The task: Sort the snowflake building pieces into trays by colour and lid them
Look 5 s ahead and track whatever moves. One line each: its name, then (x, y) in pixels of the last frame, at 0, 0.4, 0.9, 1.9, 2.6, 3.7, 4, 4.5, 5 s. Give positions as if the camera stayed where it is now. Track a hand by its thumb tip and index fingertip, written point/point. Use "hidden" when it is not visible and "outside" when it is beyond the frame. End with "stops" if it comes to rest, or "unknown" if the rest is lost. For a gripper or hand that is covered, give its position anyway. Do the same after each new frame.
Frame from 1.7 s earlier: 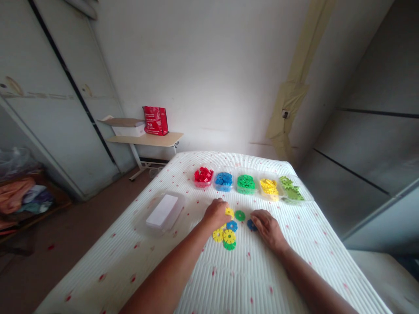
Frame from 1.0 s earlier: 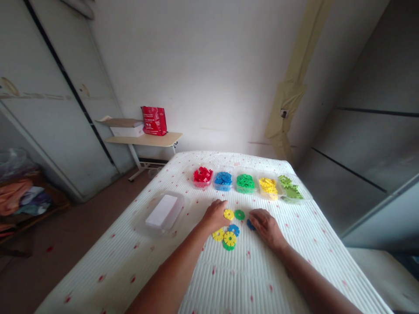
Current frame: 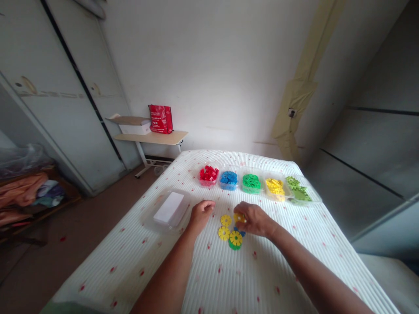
yellow snowflake piece: (239, 218) (247, 217) (257, 215) hidden hidden hidden hidden hidden hidden
yellow snowflake piece: (236, 238) (234, 240) (257, 216) hidden hidden hidden hidden hidden hidden
green snowflake piece: (246, 215) (246, 215) (246, 215) (246, 215) (246, 215) (252, 190) (253, 184) hidden hidden
green snowflake piece: (235, 244) (235, 244) (235, 244) (235, 244) (235, 244) (234, 243) (253, 185) hidden hidden
blue snowflake piece: (258, 224) (258, 224) (258, 224) (258, 224) (258, 224) (258, 224) (258, 224) (258, 224) (246, 221)
right hand: (240, 225)/(236, 218) (240, 247)/(235, 239) (260, 218)/(256, 213) (272, 213)/(271, 217) (249, 220)/(242, 213) (239, 245)/(236, 237) (252, 191)/(253, 186) (259, 226)/(249, 213) (246, 228)/(242, 220)

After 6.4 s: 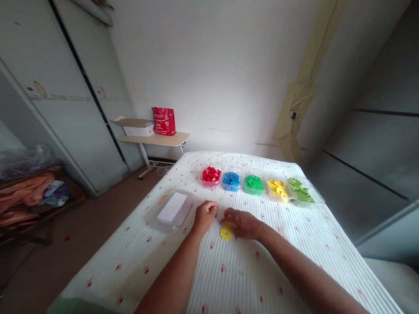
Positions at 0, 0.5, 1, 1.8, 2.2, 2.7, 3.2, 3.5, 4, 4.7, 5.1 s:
yellow snowflake piece: (228, 223) (225, 234) (260, 212) hidden hidden hidden hidden hidden hidden hidden hidden
yellow snowflake piece: (226, 234) (224, 237) (260, 213) hidden hidden hidden hidden hidden hidden hidden hidden
clear tray of red pieces: (211, 177) (211, 177) (211, 177) (211, 177) (209, 178) (207, 202) (230, 226) stops
left hand: (214, 208)/(218, 206) (214, 206)/(218, 205) (214, 207)/(218, 206) (214, 194)/(212, 180) (212, 186)/(212, 186) (212, 219)/(211, 220) (234, 265)/(241, 251) (205, 239)/(208, 234) (179, 224)/(169, 204) (176, 221)/(168, 205) (172, 218)/(164, 202)
right hand: (237, 229)/(222, 226) (228, 244)/(224, 233) (260, 217)/(258, 209) (257, 221)/(254, 223) (258, 219)/(253, 220) stops

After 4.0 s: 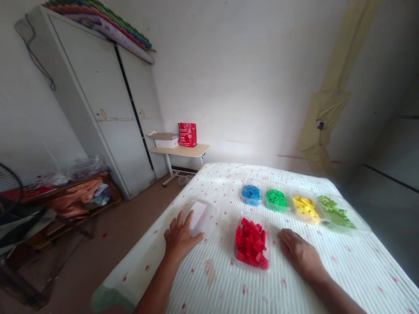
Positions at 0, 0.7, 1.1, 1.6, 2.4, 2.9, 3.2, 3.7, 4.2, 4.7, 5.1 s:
clear plastic lid with label: (194, 215) (195, 215) (192, 211) (207, 203) (252, 240) (252, 240) (253, 239) (251, 240) stops
left hand: (200, 234)/(191, 213) (198, 231)/(191, 213) (194, 227)/(188, 210) (184, 214)/(212, 208) (236, 236)/(234, 240) (234, 236)/(231, 245) (237, 240)/(232, 244) (241, 211)/(235, 218) stops
right hand: (284, 241)/(278, 239) (284, 241)/(278, 239) (284, 241)/(278, 239) (285, 236)/(279, 231) (263, 212)/(259, 212) (262, 214)/(258, 214) (260, 215)/(260, 219) (259, 212)/(263, 220) (258, 213)/(263, 220) (257, 214)/(262, 221) (266, 206)/(268, 221)

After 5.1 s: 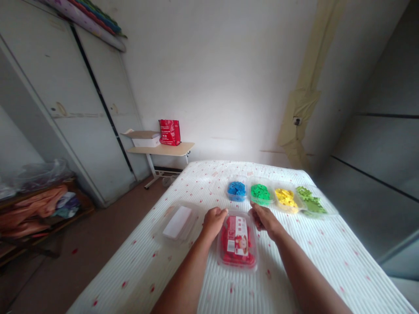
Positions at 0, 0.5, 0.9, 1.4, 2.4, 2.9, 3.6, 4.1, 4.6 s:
left hand: (225, 210)/(219, 219) (226, 224)/(217, 232) (226, 224)/(220, 232) (226, 225)/(218, 232) (229, 255)/(233, 237) (228, 254)/(234, 235) (225, 247)/(234, 235) (230, 227)/(230, 230) (229, 228)/(228, 229)
right hand: (250, 202)/(253, 216) (248, 217)/(255, 226) (249, 217)/(256, 226) (249, 219)/(253, 227) (253, 256)/(249, 242) (252, 254)/(247, 243) (242, 216)/(245, 219) (242, 215)/(246, 217) (246, 214)/(247, 217)

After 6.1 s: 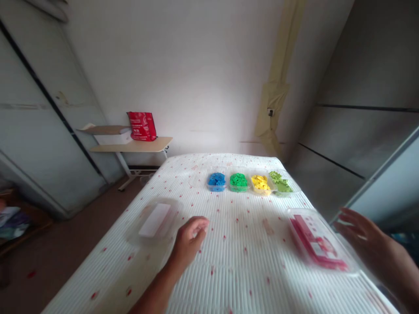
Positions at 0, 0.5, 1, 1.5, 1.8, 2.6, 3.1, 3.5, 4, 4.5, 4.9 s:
clear tray of blue pieces: (217, 181) (217, 181) (215, 189) (215, 213) stops
left hand: (206, 227)/(209, 225) (162, 235)/(149, 219) (161, 235)/(151, 220) (161, 234)/(151, 221) (159, 233)/(145, 221) (159, 232)/(144, 222) (155, 231)/(142, 223) (149, 229)/(136, 222) (147, 229)/(137, 223) (153, 230)/(143, 226) (156, 234)/(148, 224)
right hand: (331, 225)/(331, 213) (217, 195)/(219, 187) (217, 199)/(221, 194) (227, 232)/(224, 222) (231, 229)/(227, 220) (233, 226)/(230, 220) stops

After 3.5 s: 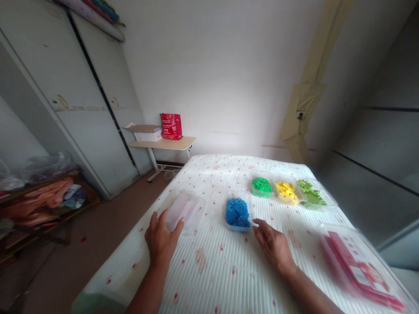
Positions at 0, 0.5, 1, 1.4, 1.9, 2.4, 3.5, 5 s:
clear plastic lid with label: (179, 209) (180, 210) (183, 209) (182, 210) (183, 211) (183, 210) (182, 209) (176, 195)
left hand: (178, 219)/(167, 211) (177, 218)/(168, 212) (181, 220)/(173, 215) (182, 224)/(176, 214) (187, 222)/(177, 210) (188, 223)/(173, 204) (172, 210)/(181, 201) (168, 202)/(173, 195)

